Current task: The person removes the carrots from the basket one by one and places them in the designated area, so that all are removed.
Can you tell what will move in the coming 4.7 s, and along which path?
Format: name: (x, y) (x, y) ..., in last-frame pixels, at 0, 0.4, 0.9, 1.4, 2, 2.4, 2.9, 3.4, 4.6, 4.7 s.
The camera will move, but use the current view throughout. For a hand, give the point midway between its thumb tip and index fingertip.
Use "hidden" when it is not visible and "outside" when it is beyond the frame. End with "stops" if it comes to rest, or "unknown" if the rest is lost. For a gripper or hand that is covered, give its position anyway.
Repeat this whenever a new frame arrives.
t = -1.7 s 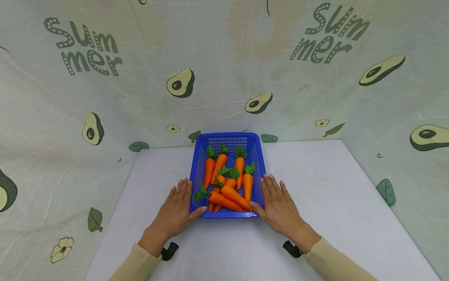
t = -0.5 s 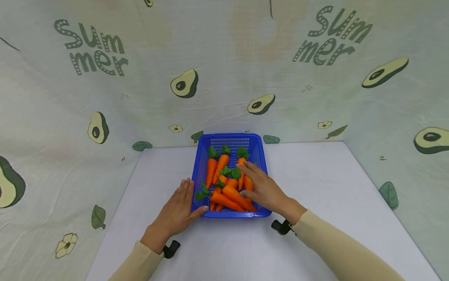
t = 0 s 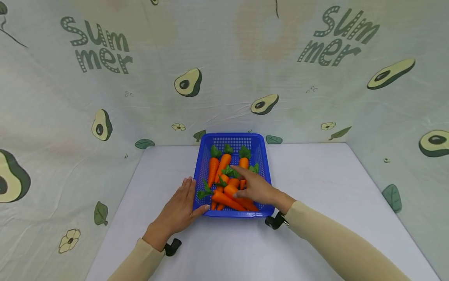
toy carrot with small leaves: (237, 196) (238, 195) (237, 195) (235, 191) (234, 182) (236, 178) (251, 164) (272, 154) (284, 163) (282, 163)
right hand: (232, 182) (232, 185) (231, 192) (231, 188) (234, 176) (238, 171) (255, 158) (277, 146) (288, 155) (286, 156)

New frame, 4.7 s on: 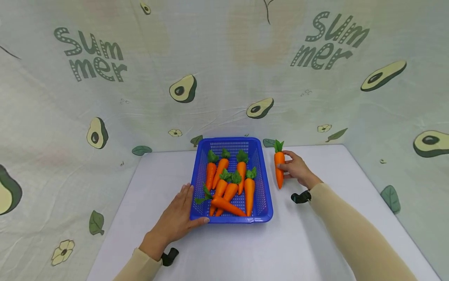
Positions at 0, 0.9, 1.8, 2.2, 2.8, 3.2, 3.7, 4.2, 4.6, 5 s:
right hand: (283, 159) (279, 162) (278, 162) (277, 161) (279, 161) (282, 160) (282, 152) (252, 155) (233, 170) (227, 181)

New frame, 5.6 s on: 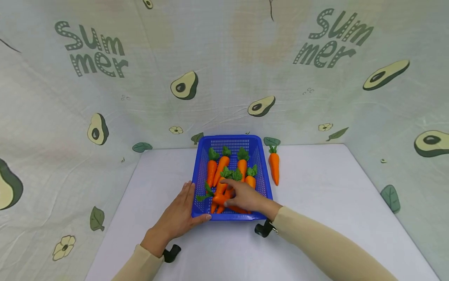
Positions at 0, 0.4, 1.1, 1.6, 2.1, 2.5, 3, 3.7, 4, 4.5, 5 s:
toy carrot with broad leaves: (227, 202) (226, 201) (227, 202) (229, 198) (232, 186) (234, 184) (241, 181) (252, 172) (261, 165) (274, 157) (286, 155)
right hand: (222, 194) (221, 199) (221, 200) (223, 196) (230, 180) (235, 178) (241, 173) (255, 165) (264, 158) (279, 148) (290, 146)

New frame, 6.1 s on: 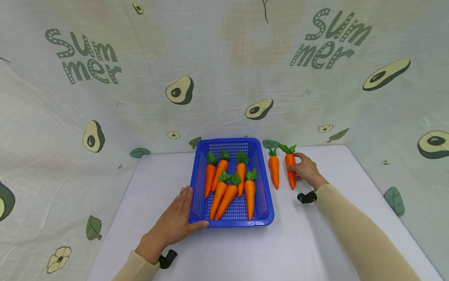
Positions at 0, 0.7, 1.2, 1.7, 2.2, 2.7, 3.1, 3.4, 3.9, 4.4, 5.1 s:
right hand: (295, 162) (292, 163) (291, 163) (291, 164) (291, 164) (295, 164) (296, 163) (296, 163) (294, 159) (286, 158) (265, 160)

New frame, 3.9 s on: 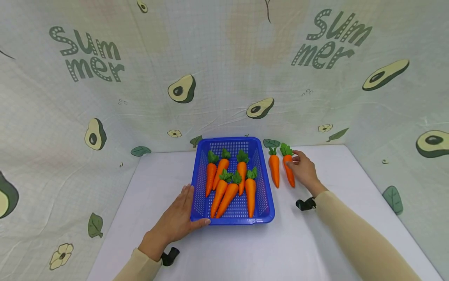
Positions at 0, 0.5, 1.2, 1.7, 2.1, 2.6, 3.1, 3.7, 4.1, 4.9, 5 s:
right hand: (294, 158) (286, 157) (266, 158) (246, 171) (237, 172) (226, 157) (213, 155) (211, 159) (210, 161) (210, 165) (210, 167)

